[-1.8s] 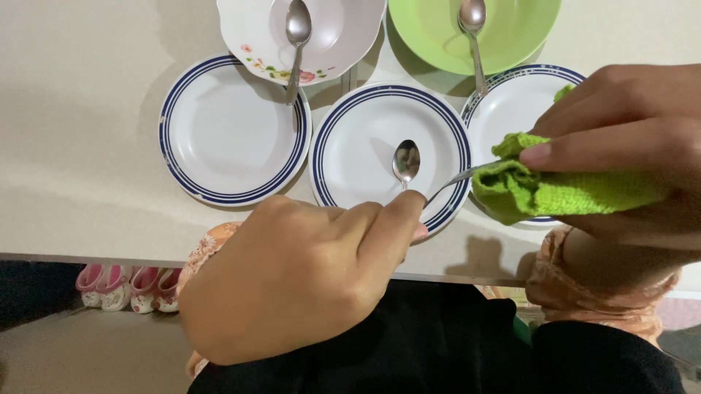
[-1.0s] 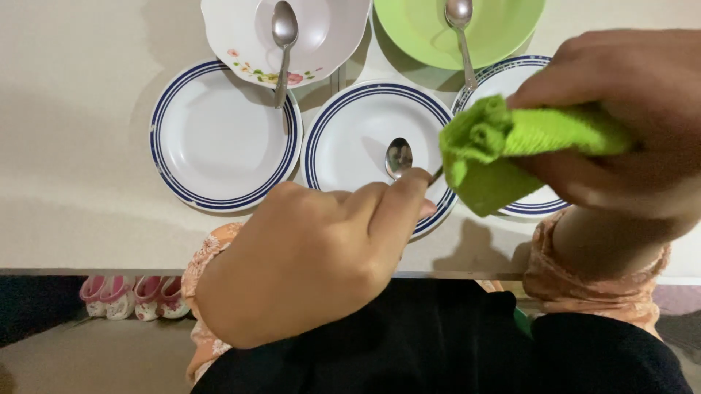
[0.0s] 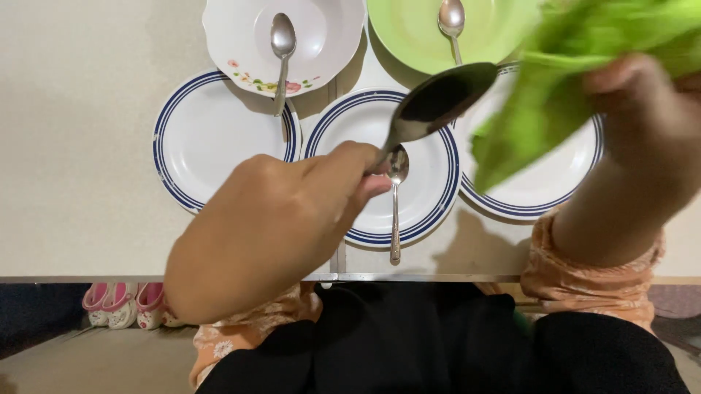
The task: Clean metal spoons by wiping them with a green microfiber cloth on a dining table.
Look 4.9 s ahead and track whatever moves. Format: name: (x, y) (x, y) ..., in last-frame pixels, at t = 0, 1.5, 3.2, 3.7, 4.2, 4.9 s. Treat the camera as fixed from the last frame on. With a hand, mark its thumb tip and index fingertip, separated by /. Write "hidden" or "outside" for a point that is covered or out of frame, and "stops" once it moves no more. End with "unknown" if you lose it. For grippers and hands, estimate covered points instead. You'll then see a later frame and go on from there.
green microfiber cloth: (564, 71) (488, 68) (588, 156) (617, 156) (638, 155) (580, 146)
metal spoon: (394, 140) outside (319, 34) (353, 181) (357, 188) (372, 167)
metal spoon: (284, 61) (284, 61) (284, 61) (284, 61) (284, 61) (282, 33)
left hand: (383, 191)/(358, 187) (390, 104)/(370, 63) (290, 23)/(288, 23) (362, 123)/(367, 130) (353, 130)/(362, 137) (272, 69)/(279, 56)
right hand: (589, 67)/(608, 19) (489, 13)/(485, 47) (572, 142)/(574, 114) unknown

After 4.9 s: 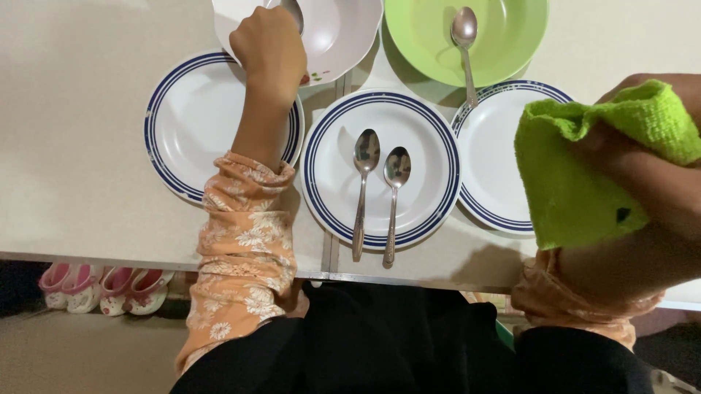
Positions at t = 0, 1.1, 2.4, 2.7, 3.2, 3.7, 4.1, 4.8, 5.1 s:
green microfiber cloth: (586, 170) (503, 80) (578, 108) (593, 105) (590, 110) (571, 100) (574, 108) (589, 98) (628, 144)
metal spoon: (292, 24) hidden hidden hidden hidden (570, 118) (580, 116) (588, 132) (619, 150)
left hand: (278, 59)/(286, 47) (442, 158)/(445, 145) (431, 184)/(479, 145) (464, 184)/(493, 136) (476, 190)/(482, 142) (471, 174)/(483, 127) (486, 169)/(489, 126) (486, 164)/(493, 137) (491, 206)/(489, 169)
right hand: (576, 139)/(590, 137) (591, 7)/(564, 61) (550, 116)/(521, 124) (546, 117)/(545, 120) (535, 121)/(522, 114) (614, 73)/(511, 95) (640, 59)/(561, 77) (558, 79)/(525, 82) outside/(544, 128)

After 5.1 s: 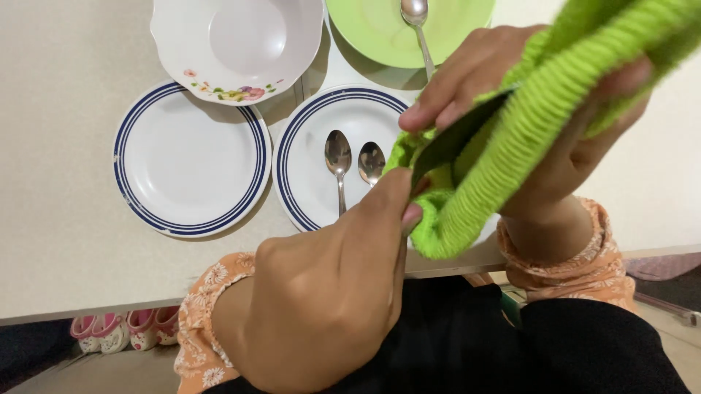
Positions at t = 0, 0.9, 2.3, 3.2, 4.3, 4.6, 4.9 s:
green microfiber cloth: (526, 120) (519, 129) (467, 122) (475, 81) (457, 86) (426, 92) (401, 141)
metal spoon: (427, 164) (425, 159) (407, 168) (380, 190) (365, 165) (346, 161) (355, 184)
left hand: (410, 207)/(404, 168) (404, 196)/(403, 164) (388, 222)/(382, 204) (365, 238)/(346, 213) (352, 222)/(325, 216) (323, 228)/(303, 214) (325, 237)/(310, 228)
right hand: (641, 84)/(454, 113) (625, 96)/(433, 92) (516, 72)/(416, 87) (408, 87)/outside outside/(582, 34) (438, 17)/(502, 30) (439, 36)/(403, 53)

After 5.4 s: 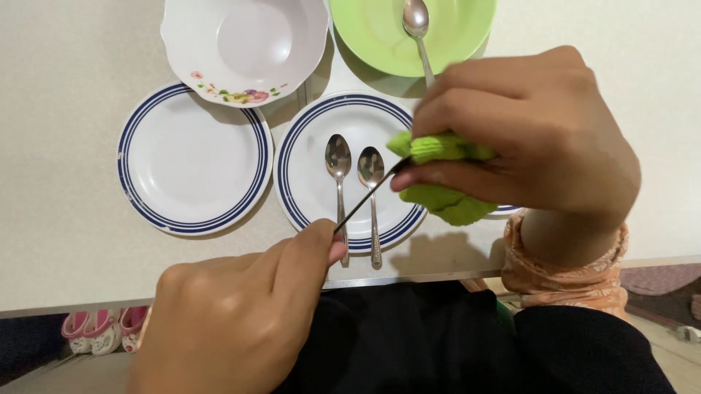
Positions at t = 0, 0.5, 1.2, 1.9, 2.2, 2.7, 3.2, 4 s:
green microfiber cloth: (444, 170) (469, 183) (468, 188) (448, 193) (424, 215) (420, 151) (376, 159) (430, 163)
metal spoon: (375, 188) (420, 200) (503, 102) (488, 108) (474, 136) (404, 72) (334, 103) (373, 107)
left hand: (337, 242)/(321, 234) (371, 260)/(356, 251) (392, 219)/(402, 212) (380, 229)/(390, 234) (367, 237)/(370, 255) (347, 119)/(314, 56) (335, 79)/(274, 70) (358, 87)/(363, 80)
right hand: (391, 192)/(427, 138) (515, 141)/(491, 125) (585, 103)/(477, 110) (513, 102)/(473, 111) (447, 160)/(405, 160) (399, 79)/(420, 118) (355, 128)/(368, 122) (374, 156)/(406, 138)

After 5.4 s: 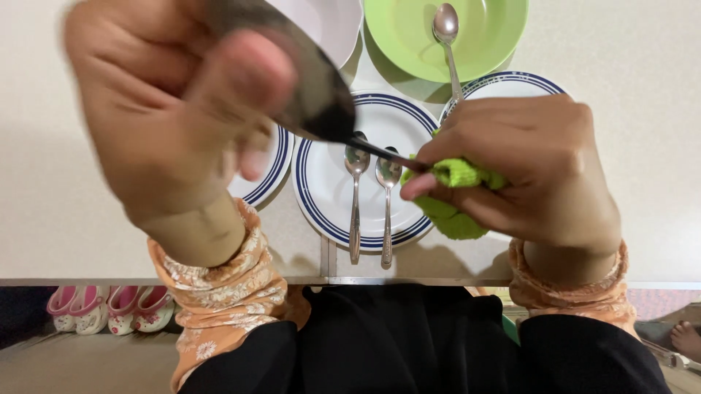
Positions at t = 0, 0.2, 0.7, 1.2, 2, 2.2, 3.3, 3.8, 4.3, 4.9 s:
green microfiber cloth: (455, 195) (456, 206) (448, 190) (435, 193) (436, 193) (446, 190) (448, 163) (444, 183) (541, 216) (577, 228)
metal spoon: (356, 142) (415, 137) (325, 129) (352, 122) hidden hidden (430, 95) (404, 113) (297, 128) (323, 179)
left hand: (388, 107)/(378, 112) (413, 125)/(392, 122) (288, 88)/(296, 73) (389, 119)/(381, 99) (419, 112)/(432, 105) (438, 129)/(450, 113) (420, 107)/(443, 55) (366, 86)/(381, 81) (282, 70)/(302, 75) (307, 112)/(315, 112)
right hand: (397, 191)/(418, 173) (391, 198)/(423, 190) (390, 177)/(410, 161) (381, 187)/(401, 162) (404, 161)/(434, 160) (406, 151)/(442, 155) (400, 134)/(433, 108) (393, 158)/(428, 155) (488, 201)/(502, 178) (538, 223)/(546, 198)

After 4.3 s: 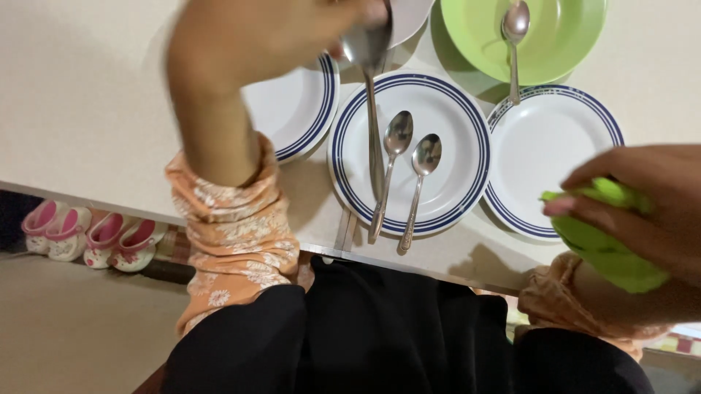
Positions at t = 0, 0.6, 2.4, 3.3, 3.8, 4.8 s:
green microfiber cloth: (602, 232) (628, 251) hidden (560, 145) (582, 130) (590, 145)
metal spoon: (370, 88) (358, 152) (432, 118) stops
metal spoon: (514, 49) (514, 49) (545, 79) (520, 141) (521, 129) (531, 142)
left hand: (379, 19)/(392, 31) (363, 77)/(373, 79) (561, 85)/(552, 83) (514, 150)/(539, 120) (450, 156)/(532, 103) (477, 152)/(547, 104)
right hand: (549, 206)/(566, 186) (588, 239)/(600, 216) unknown

